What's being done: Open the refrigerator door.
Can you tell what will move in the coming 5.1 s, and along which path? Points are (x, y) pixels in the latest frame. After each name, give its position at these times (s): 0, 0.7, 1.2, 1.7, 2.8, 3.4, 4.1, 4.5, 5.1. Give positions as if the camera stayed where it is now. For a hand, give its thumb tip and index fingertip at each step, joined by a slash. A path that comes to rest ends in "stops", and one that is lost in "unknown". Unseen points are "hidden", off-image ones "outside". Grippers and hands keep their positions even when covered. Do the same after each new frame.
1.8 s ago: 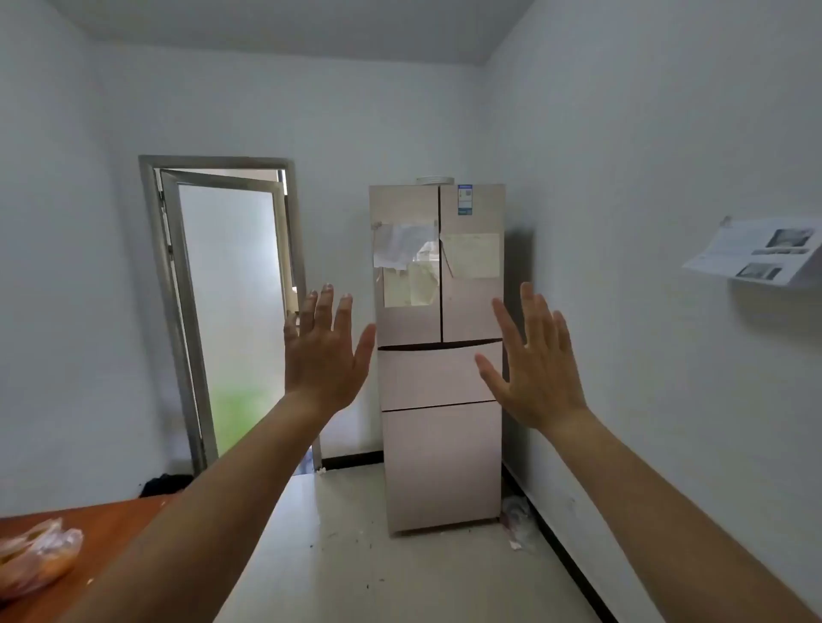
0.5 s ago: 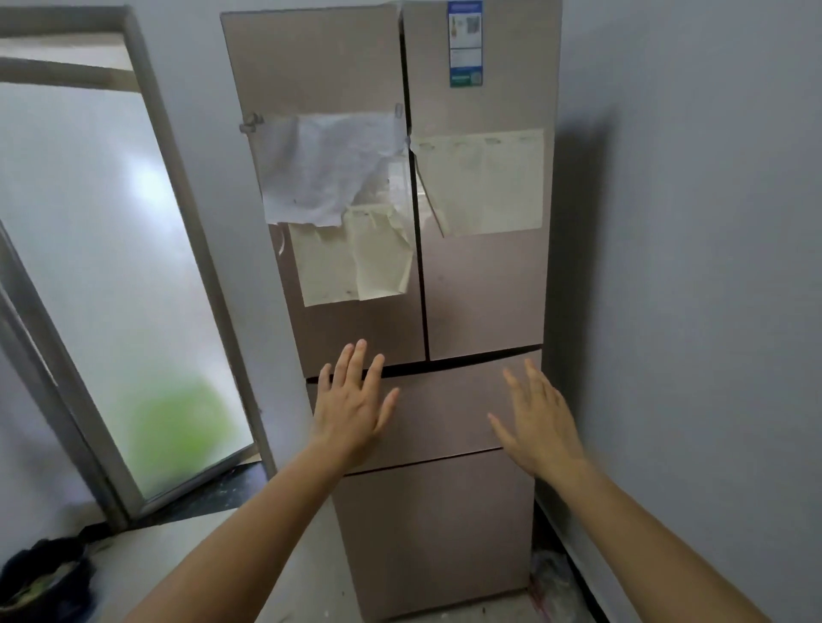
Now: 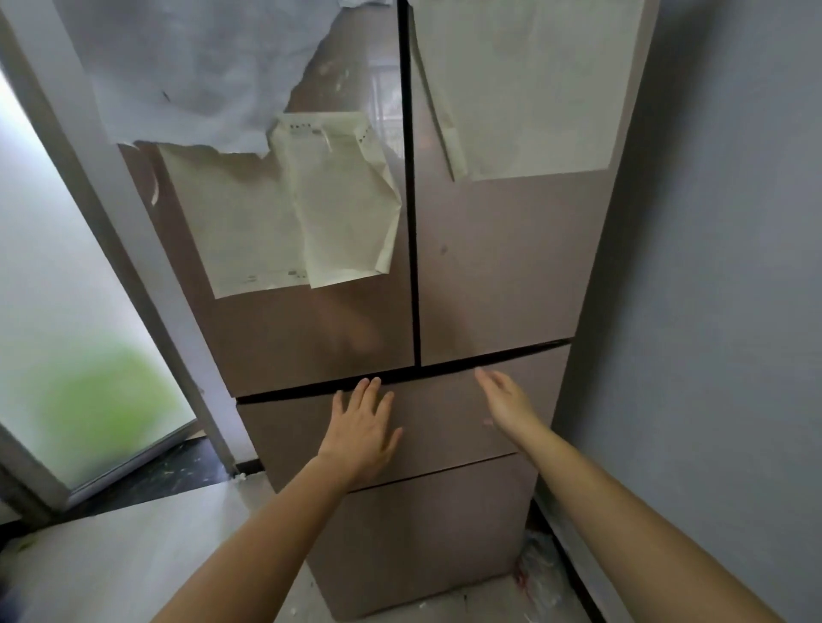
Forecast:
right upper refrigerator door: (511, 154) (514, 206) (622, 204) (700, 150) (637, 217) (637, 217) (637, 217) (637, 217) hidden
left upper refrigerator door: (263, 167) (263, 167) (263, 167) (263, 167) (263, 167) (281, 214) (286, 190) (209, 229) (29, 225)
left hand: (402, 424)/(389, 386) (397, 446)/(397, 398) (476, 355)/(466, 351) (688, 332)/(663, 312) (353, 352)/(363, 376) (335, 342)/(361, 368) (332, 342)/(355, 365) (231, 446)/(257, 447) (82, 492)/(8, 494)
right hand: (476, 369)/(483, 371) (487, 336)/(456, 348) (609, 387)/(586, 391) (755, 397)/(756, 381) (456, 337)/(458, 331) (398, 294)/(395, 299) (409, 311)/(428, 295) (343, 353)/(347, 317) (225, 471)/(244, 388)

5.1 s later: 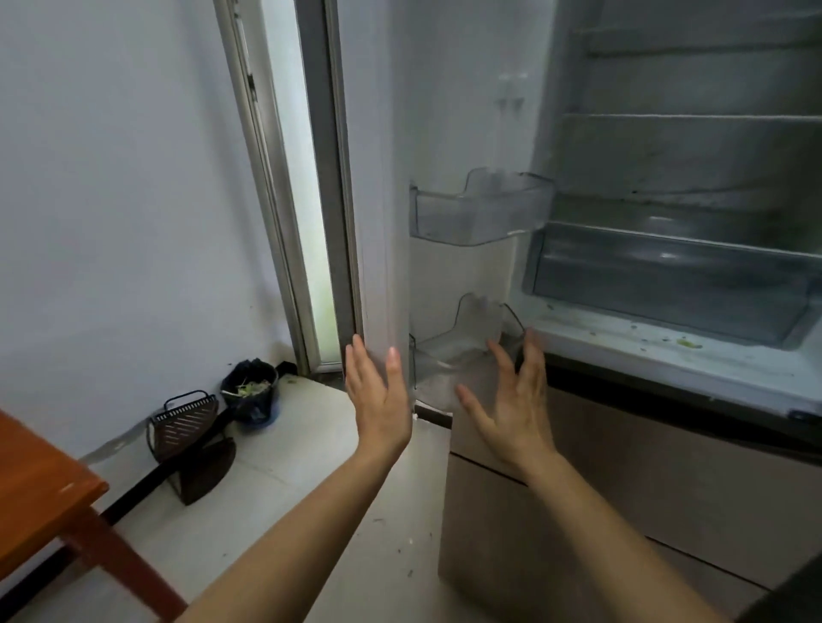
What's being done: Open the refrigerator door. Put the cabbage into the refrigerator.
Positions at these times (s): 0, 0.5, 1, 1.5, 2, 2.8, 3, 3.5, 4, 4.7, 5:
left upper refrigerator door: (443, 180) (420, 181) (437, 147) stops
left hand: (391, 349)/(355, 332) (345, 324)/(330, 314) (185, 529)/(150, 487) outside outside outside outside outside outside outside outside
right hand: (459, 386)/(491, 336) (422, 381)/(443, 333) (308, 493)/(322, 427) outside outside outside outside outside outside outside outside

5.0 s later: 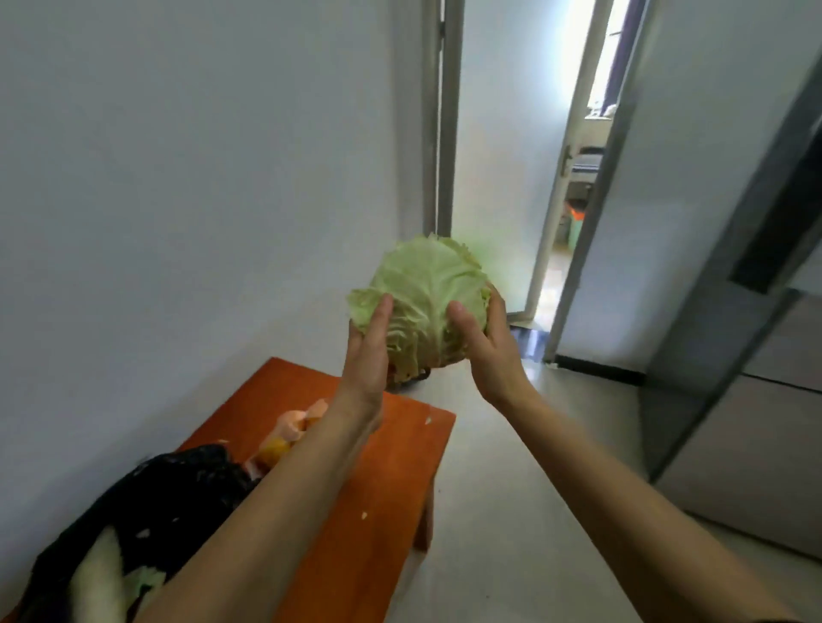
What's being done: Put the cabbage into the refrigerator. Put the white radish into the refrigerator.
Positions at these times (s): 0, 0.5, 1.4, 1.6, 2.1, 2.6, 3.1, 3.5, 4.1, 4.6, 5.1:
green cabbage: (426, 302) outside outside outside outside outside outside outside outside outside hidden
left hand: (394, 297)/(393, 290) outside outside outside outside outside outside outside outside outside (730, 353)/(690, 311)
right hand: (455, 300)/(476, 276) outside outside outside outside outside outside outside outside outside (740, 305)/(752, 248)

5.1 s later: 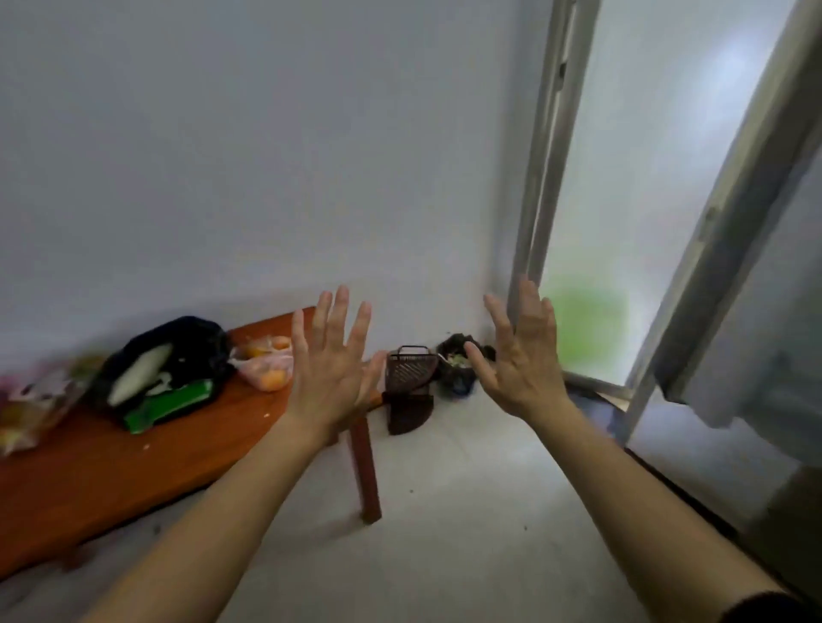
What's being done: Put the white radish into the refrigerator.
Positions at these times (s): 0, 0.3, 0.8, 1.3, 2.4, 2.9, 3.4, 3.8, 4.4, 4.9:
white radish: (140, 374) (140, 374) (140, 374) (140, 374) (130, 368) (106, 351) (209, 309) (399, 343) outside outside
left hand: (374, 353)/(358, 307) (201, 342)/(178, 311) (67, 332)/(38, 309) (97, 354)/(92, 343) (137, 370)/(110, 371) (95, 363)/(85, 341) (186, 328)/(191, 302) (367, 366)/(381, 329) outside outside
right hand: (466, 342)/(485, 290) (281, 325)/(284, 282) (164, 315)/(157, 280) (157, 348)/(153, 324) (154, 369)/(134, 349) (126, 360)/(121, 336) (235, 324)/(233, 292) (426, 373)/(431, 326) outside unknown

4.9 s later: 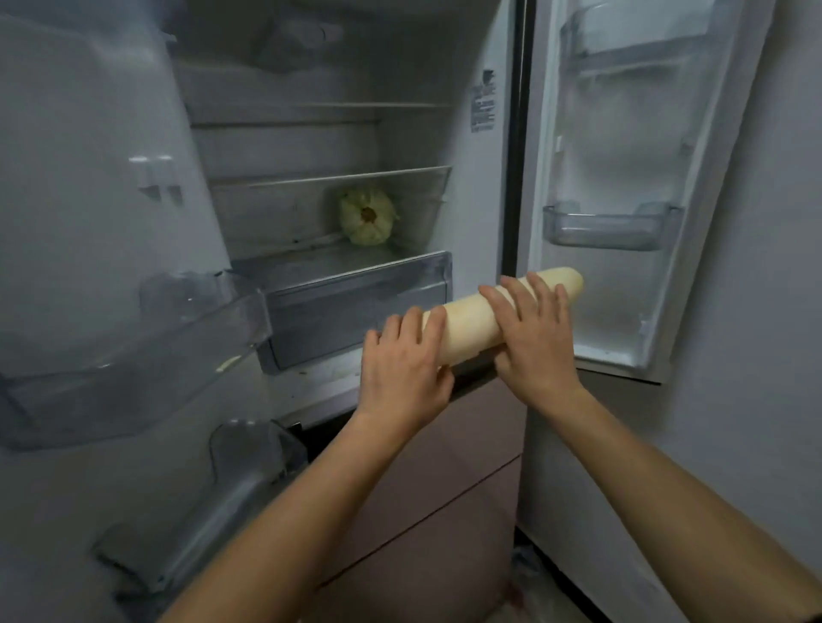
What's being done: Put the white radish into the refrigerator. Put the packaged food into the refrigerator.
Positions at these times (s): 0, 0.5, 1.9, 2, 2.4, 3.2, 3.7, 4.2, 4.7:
white radish: (471, 325) (386, 246) (302, 238) (305, 236) (312, 234) (312, 234) hidden hidden hidden
left hand: (445, 365)/(431, 314) (377, 276)/(352, 241) (282, 258)/(271, 231) (288, 259)/(272, 233) (329, 261)/(309, 253) (386, 405)/(354, 365) unknown
right hand: (504, 345)/(490, 286) (403, 263)/(386, 219) (336, 265)/(341, 261) (337, 265)/(343, 261) (366, 260)/(369, 255) (393, 350)/(403, 295) unknown

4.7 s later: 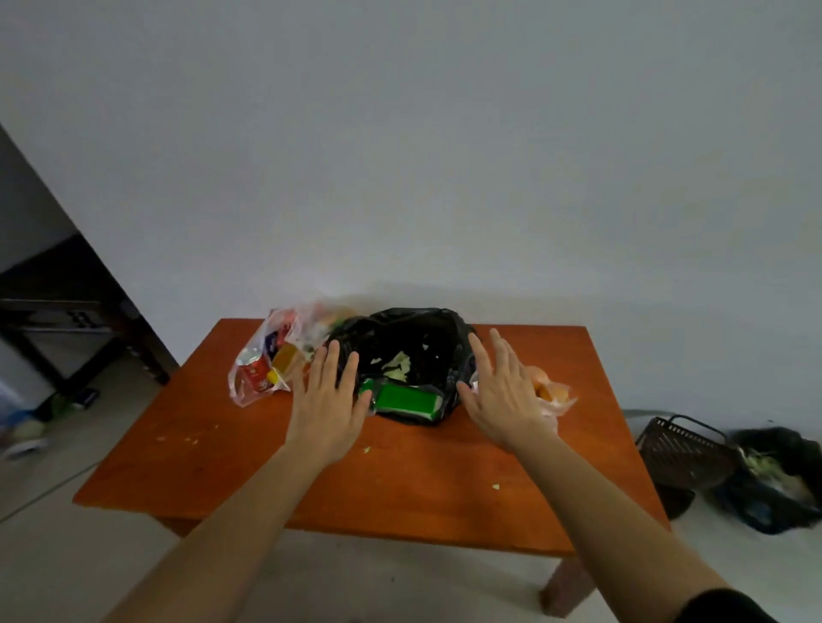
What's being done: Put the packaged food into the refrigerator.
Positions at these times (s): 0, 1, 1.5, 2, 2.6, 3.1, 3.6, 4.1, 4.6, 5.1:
green and white food packet: (403, 399) (392, 393) (394, 382) (389, 387) (412, 354) (431, 341) (586, 408) hidden hidden hidden
black plastic bag: (405, 362) (405, 362) (405, 356) (419, 368) (415, 360) (409, 350) (368, 337) hidden hidden hidden
left hand: (368, 382)/(349, 348) (354, 421)/(359, 390) (349, 422)/(357, 399) (349, 435)/(359, 407) (353, 394)/(365, 377) (370, 360)/(384, 353) (508, 335)/(530, 309) unknown
right hand: (457, 378)/(474, 333) (395, 415)/(407, 385) (409, 352)/(413, 344) (408, 418)/(397, 385) (413, 349)/(422, 342) (427, 347)/(448, 331) (590, 423)/(652, 411) unknown

